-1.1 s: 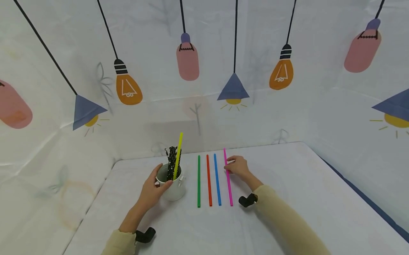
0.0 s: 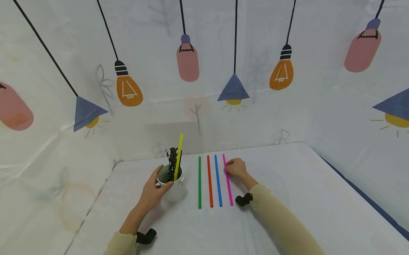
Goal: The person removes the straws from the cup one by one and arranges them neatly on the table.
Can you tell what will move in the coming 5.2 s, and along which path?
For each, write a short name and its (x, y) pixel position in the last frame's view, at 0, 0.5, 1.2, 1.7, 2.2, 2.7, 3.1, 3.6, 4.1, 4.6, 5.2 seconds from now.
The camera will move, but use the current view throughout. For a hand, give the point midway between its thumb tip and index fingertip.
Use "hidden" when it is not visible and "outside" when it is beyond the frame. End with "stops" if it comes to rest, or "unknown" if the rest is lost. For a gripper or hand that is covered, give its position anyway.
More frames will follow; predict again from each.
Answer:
yellow straw: (178, 159) (178, 159) (178, 159) (178, 159) (178, 159) (178, 159) (178, 159) (178, 159) (178, 159) (177, 159) (195, 140)
right hand: (227, 169) (226, 169) (226, 169) (226, 169) (228, 170) (228, 170) (202, 158) (181, 147) (178, 148) (176, 150) (201, 122)

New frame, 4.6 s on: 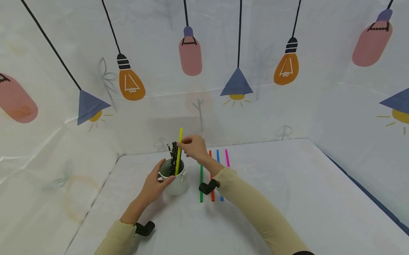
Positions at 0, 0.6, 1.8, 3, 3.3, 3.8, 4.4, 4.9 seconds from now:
yellow straw: (179, 154) (197, 135) (240, 162) (240, 175) stops
right hand: (178, 144) (203, 117) (242, 144) (238, 159) stops

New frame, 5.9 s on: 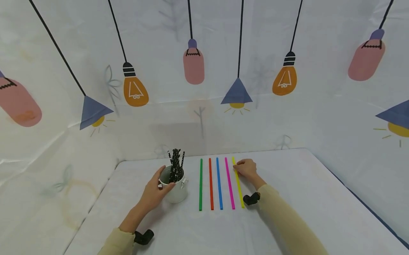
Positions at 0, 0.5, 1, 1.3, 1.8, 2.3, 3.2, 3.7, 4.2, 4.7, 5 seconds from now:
black straw with small white dots: (182, 164) (182, 164) (182, 164) (182, 164) (181, 166) (192, 149) (243, 157) (249, 171) (248, 176) (245, 176) (244, 176)
right hand: (237, 166) (225, 155) (191, 156) (183, 160) (181, 159) (196, 134) (242, 141) (248, 156) (246, 165) (243, 165) (242, 165)

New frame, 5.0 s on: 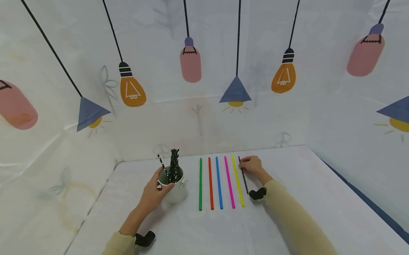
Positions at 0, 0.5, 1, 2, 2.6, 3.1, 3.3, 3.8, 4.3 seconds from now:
right hand: (242, 164) (241, 164) (241, 165) (241, 165) (242, 161) (211, 149) (197, 149) (178, 157) (175, 159)

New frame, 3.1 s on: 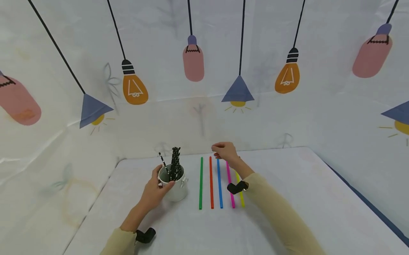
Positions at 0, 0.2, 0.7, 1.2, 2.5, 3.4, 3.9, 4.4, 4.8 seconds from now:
black and white striped straw: hidden hidden hidden hidden (182, 151) (241, 148) (250, 157) (252, 169) (250, 172)
right hand: (213, 148) (199, 148) (179, 156) (176, 157) (185, 141) (242, 133) (252, 143) (251, 156) (250, 160)

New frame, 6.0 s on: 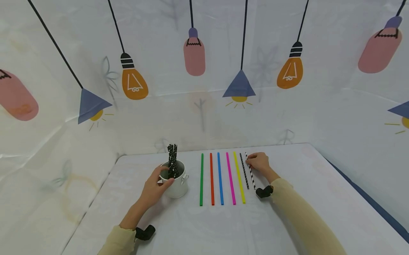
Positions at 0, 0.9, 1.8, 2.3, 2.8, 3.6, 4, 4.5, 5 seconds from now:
black straw with white pattern: hidden hidden hidden hidden hidden (180, 161) (183, 159) (202, 144) (234, 148)
right hand: (249, 161) (249, 162) (238, 153) (194, 150) (172, 151) (179, 155) (185, 152) (204, 126) (232, 132)

